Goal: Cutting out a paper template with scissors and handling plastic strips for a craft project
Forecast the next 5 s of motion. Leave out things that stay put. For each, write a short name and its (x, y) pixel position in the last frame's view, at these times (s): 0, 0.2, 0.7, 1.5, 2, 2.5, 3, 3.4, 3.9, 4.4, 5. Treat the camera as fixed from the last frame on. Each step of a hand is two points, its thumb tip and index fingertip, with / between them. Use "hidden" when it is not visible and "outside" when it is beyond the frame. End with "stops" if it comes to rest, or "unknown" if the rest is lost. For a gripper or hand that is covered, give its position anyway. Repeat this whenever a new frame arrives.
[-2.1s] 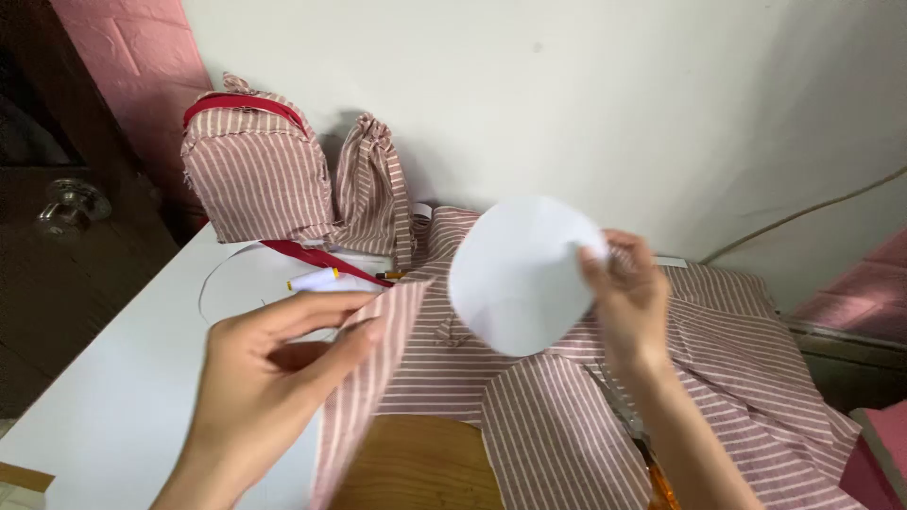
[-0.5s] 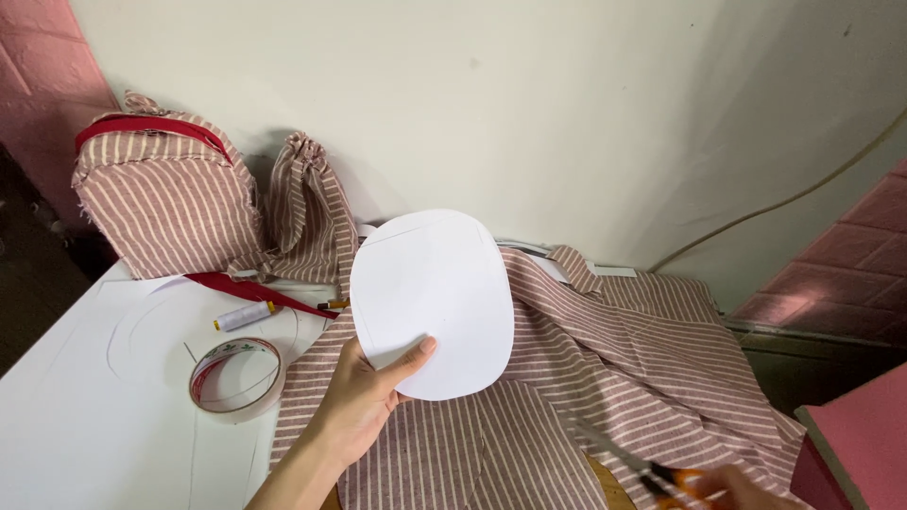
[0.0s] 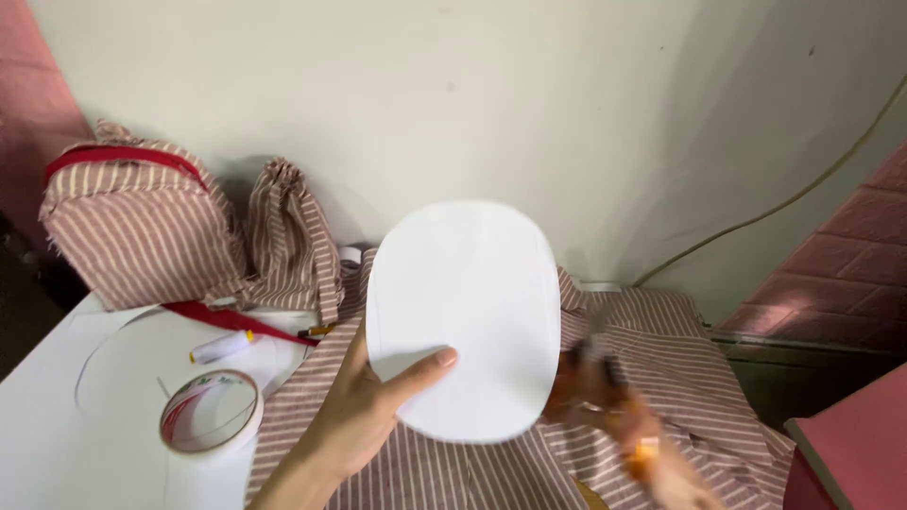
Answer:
white oval paper template with pencil lines: (462, 320) (434, 323) (428, 331) (432, 351) (421, 355) (414, 372) (416, 341) (426, 305) (414, 302) (402, 303) (412, 329)
orange-handled scissors: (595, 375) (537, 356) (526, 358) (530, 364) (521, 357) (514, 372) (523, 354) (514, 358) (508, 357) (506, 361) (517, 362)
left hand: (446, 360)/(429, 299) (417, 343)/(401, 300) (419, 355)/(400, 309) (417, 367)/(406, 321) (407, 369)/(405, 326) (397, 389)/(404, 334) (351, 345)/(373, 318) (412, 349)/(400, 334) (397, 340)/(393, 357) (384, 344)/(384, 319) (391, 357)/(392, 325)
right hand: (622, 391)/(584, 372) (556, 399)/(504, 348) (541, 406)/(509, 374) (531, 400)/(516, 408) (537, 395)/(538, 435) (527, 403)/(524, 431) (522, 396)/(534, 430) (506, 395)/(504, 420) (505, 393)/(470, 394) (511, 405)/(479, 417) (513, 406)/(492, 419)

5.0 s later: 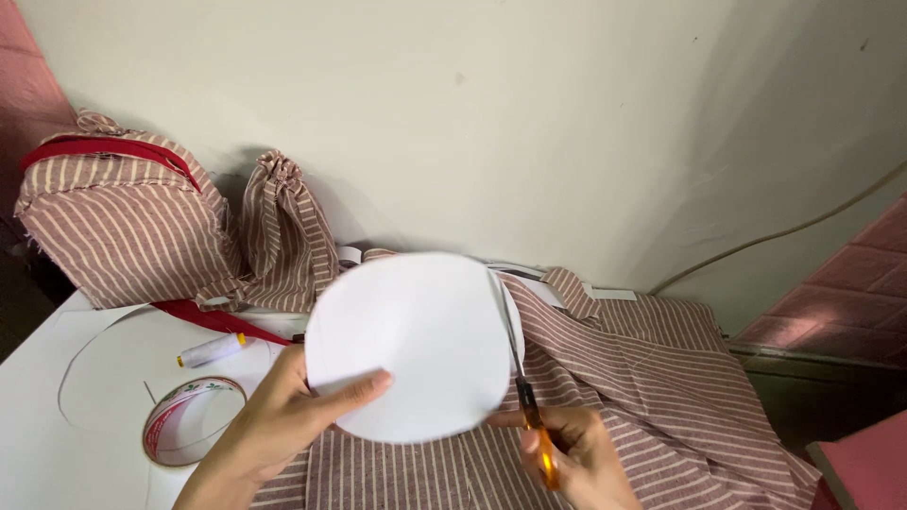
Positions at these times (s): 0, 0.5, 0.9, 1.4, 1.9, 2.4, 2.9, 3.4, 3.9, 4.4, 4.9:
white oval paper template with pencil lines: (411, 347) (411, 333) (416, 328) (403, 326) (425, 328) (421, 327) (405, 302) (420, 312) (406, 307) (422, 312) (414, 309)
orange-handled scissors: (524, 387) (522, 389) (513, 392) (508, 389) (522, 378) (521, 384) (506, 388) (516, 387) (502, 394) stops
left hand: (387, 380)/(390, 341) (369, 340)/(368, 313) (374, 339)/(373, 325) (362, 336)/(366, 323) (393, 381)/(374, 329) (414, 385)/(399, 325) (372, 340)/(352, 302) (385, 349)/(371, 315) (358, 342)/(334, 303) (407, 378)/(358, 289) (398, 374)/(353, 287)
right hand: (519, 432)/(495, 443) (530, 428)/(479, 434) (521, 427)/(467, 423) (504, 437)/(475, 425) (520, 418)/(488, 421) (523, 419)/(477, 416) (503, 440)/(488, 451) (508, 425)/(479, 424) (498, 445)/(489, 462) (493, 439)/(460, 418) (492, 445)/(467, 420)

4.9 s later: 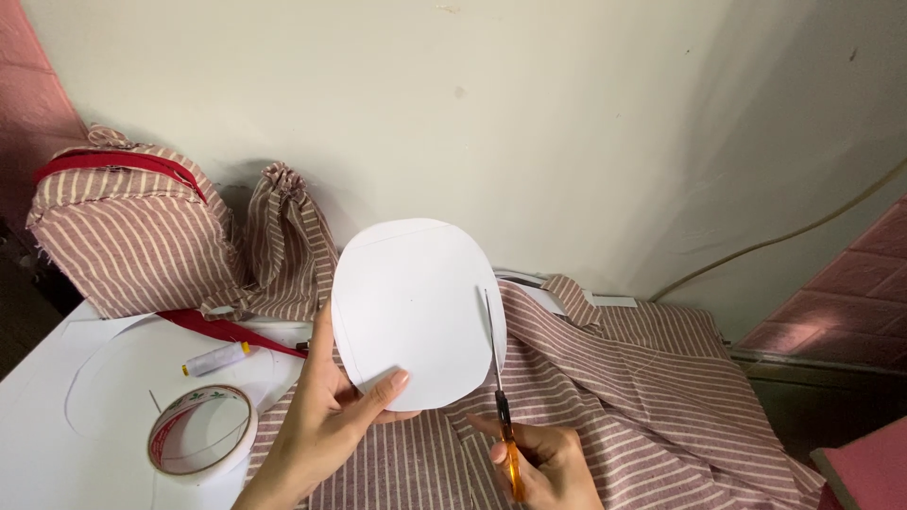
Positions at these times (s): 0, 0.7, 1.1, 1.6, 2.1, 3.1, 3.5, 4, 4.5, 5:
white oval paper template with pencil lines: (417, 315) (438, 337) (436, 337) (442, 348) (442, 345) (426, 327) (431, 342) (413, 330) (430, 348) (418, 327)
orange-handled scissors: (500, 398) (513, 398) (515, 391) (520, 389) (526, 385) (528, 384) (534, 384) (523, 388) (537, 394) (531, 387)
curved white paper strip: hidden hidden hidden hidden hidden (497, 377) (506, 370) (488, 383) (497, 400) (491, 400)
left hand: (401, 378)/(356, 293) (411, 398)/(367, 294) (414, 401)/(382, 299) (416, 408)/(388, 303) (413, 401)/(384, 311) (376, 356)/(364, 306) (381, 361)/(362, 303) (348, 333)/(343, 299) (408, 391)/(368, 280) (383, 366)/(341, 298)
right hand: (495, 449)/(469, 425) (507, 438)/(487, 440) (506, 433)/(496, 449) (510, 432)/(521, 470) (514, 427)/(533, 472) (519, 427)/(509, 442) (525, 421)/(511, 452) (515, 439)/(516, 466) (535, 426)/(490, 423) (523, 431)/(496, 424)

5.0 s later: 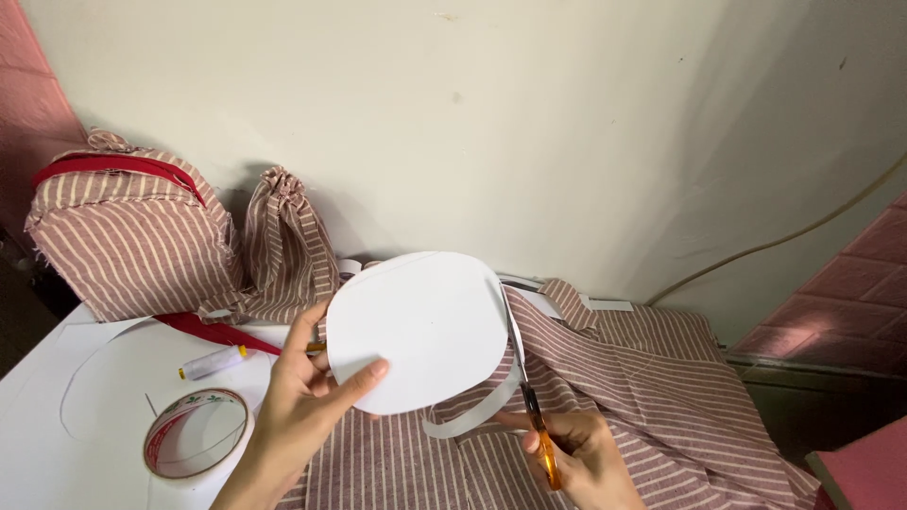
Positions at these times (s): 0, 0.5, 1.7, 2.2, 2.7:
white oval paper template with pencil lines: (417, 331) (425, 334) (421, 387) (432, 395) (402, 445)
orange-handled scissors: (529, 392) (529, 388) (554, 377) (741, 375) (639, 382)
curved white paper strip: (489, 405) (485, 409) (515, 437) (595, 439) (577, 467)
left hand: (381, 370)/(339, 302) (384, 368)/(353, 293) (389, 378)/(370, 324) (382, 377)/(368, 346) outside/(496, 468)
right hand: (521, 436)/(494, 429) (520, 430)/(527, 459) (544, 409)/(542, 448) (737, 391)/(738, 425) (597, 410)/(591, 438)

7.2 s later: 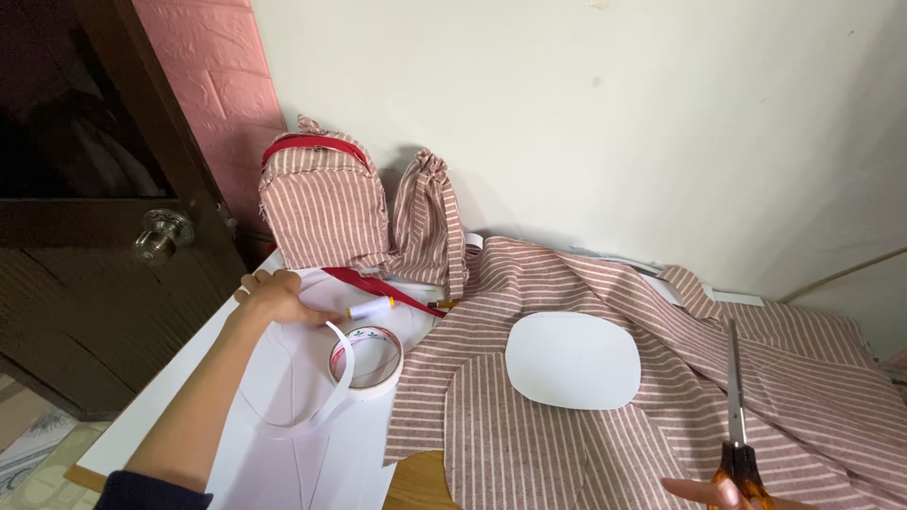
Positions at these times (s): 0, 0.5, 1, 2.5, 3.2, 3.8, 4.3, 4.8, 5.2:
white oval paper template with pencil lines: (572, 360) (572, 360) (572, 360) (603, 321) (621, 317) hidden hidden hidden hidden
orange-handled scissors: hidden hidden hidden (729, 363) (778, 368) (764, 354) (776, 361) (781, 364) (783, 366)
plain white oval paper template: (323, 312) (325, 292) (271, 226) (614, 315) (632, 312) (617, 315) stops
left hand: (344, 323)/(288, 285) (304, 256)/(292, 250) (216, 240)/(199, 225) (553, 299)/(560, 271) (575, 346)/(540, 283) (564, 359)/(531, 284) (564, 348)/(532, 281) (563, 355)/(533, 281) (561, 356)/(533, 286)

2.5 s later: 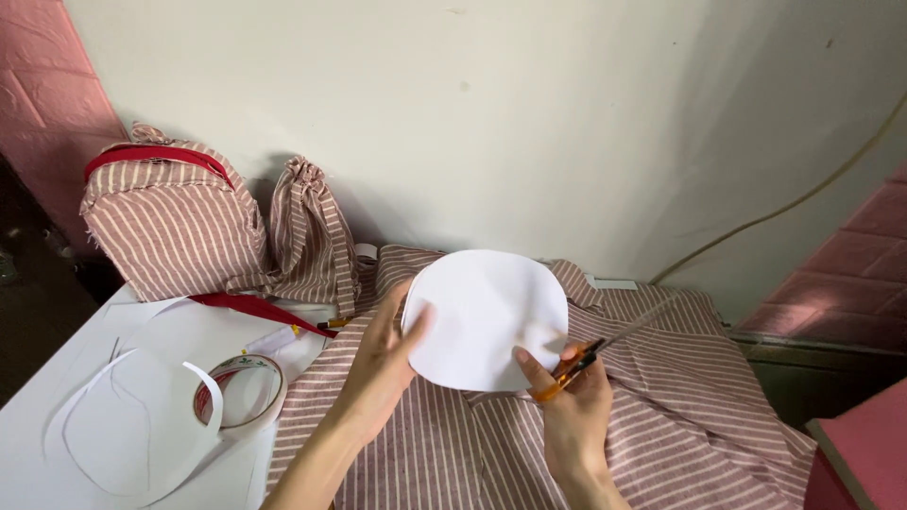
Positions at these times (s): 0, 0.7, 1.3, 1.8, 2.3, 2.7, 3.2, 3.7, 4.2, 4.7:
white oval paper template with pencil lines: (485, 323) (502, 317) hidden hidden hidden hidden (514, 344) (496, 350) (490, 365) (492, 364)
orange-handled scissors: (592, 351) (631, 352) (620, 340) (629, 345) (633, 347) (634, 349) (616, 363) (627, 350) (614, 357) (619, 354)
plain white oval paper template: (486, 319) (506, 313) (493, 317) (496, 317) (496, 318) (494, 318) (518, 341) (502, 344) (494, 358) (496, 359)
left hand: (414, 312)/(432, 278) (448, 356)/(418, 292) (441, 369)/(411, 293) (441, 358)/(412, 290) (440, 365)/(413, 290) (438, 367)/(414, 295) (451, 371)/(466, 337) (412, 332)/(411, 292) (445, 343)/(447, 322) (452, 346)/(463, 331)
right hand: (527, 355)/(564, 359) (558, 349)/(588, 356) (555, 347)/(578, 339) (555, 341)/(581, 336) (553, 343)/(579, 338) (552, 344)/(577, 337) (603, 335)/(561, 327) (547, 362)/(552, 330) (543, 368)/(551, 353) (546, 364)/(548, 347)

